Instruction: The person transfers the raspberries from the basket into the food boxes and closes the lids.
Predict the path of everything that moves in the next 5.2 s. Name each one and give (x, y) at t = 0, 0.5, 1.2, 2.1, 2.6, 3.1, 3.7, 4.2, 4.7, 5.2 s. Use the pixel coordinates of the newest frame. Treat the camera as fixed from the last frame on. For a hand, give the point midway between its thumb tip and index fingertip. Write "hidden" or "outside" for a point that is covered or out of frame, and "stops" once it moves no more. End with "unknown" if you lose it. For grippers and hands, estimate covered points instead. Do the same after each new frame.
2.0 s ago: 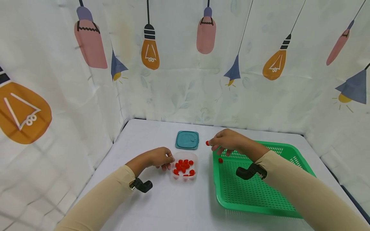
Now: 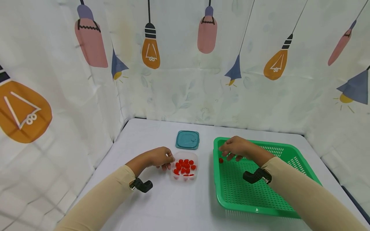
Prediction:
red raspberry: (221, 160) (221, 160) (221, 160) (221, 160) (223, 156) (224, 151) (223, 146) (217, 144) (205, 145) (196, 149)
right hand: (215, 152) (219, 157) (218, 163) (218, 165) (218, 159) (220, 154) (219, 149) (214, 147) (200, 149) (191, 153)

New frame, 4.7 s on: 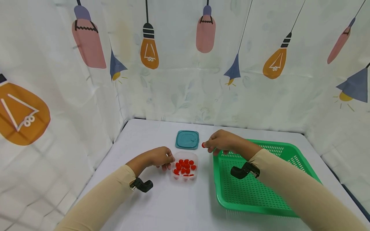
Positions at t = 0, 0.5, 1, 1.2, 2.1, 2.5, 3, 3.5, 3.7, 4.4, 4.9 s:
red raspberry: (204, 145) (196, 149) hidden hidden hidden hidden hidden hidden hidden hidden hidden
left hand: (167, 164) (167, 164) (167, 164) (167, 164) (167, 137) (168, 135) (169, 134) (171, 135) (171, 135) (169, 133) (169, 132)
right hand: (200, 149) (191, 153) (192, 147) (192, 143) (190, 133) (191, 132) (190, 131) (190, 132) (189, 132) (188, 132) (192, 128)

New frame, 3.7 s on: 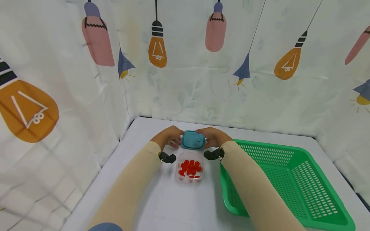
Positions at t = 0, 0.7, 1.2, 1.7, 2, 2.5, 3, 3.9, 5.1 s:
right hand: (195, 133) (195, 132) (199, 129) (200, 131) (198, 137) (199, 136) (200, 134) (202, 134) (204, 137)

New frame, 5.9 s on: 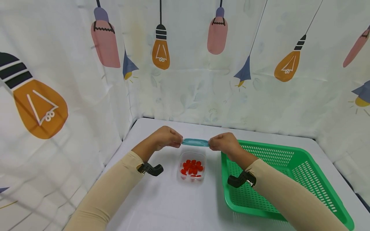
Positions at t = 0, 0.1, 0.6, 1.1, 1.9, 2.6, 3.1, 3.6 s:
teal food box lid: (195, 142) (195, 142) (194, 145) (194, 146) (193, 152) (193, 159) (192, 162) (192, 164)
left hand: (177, 141) (176, 141) (175, 143) (176, 143) (175, 148) (175, 154) (175, 158) (174, 160)
right hand: (204, 143) (204, 144) (203, 147) (203, 148) (200, 153) (198, 159) (197, 163) (196, 165)

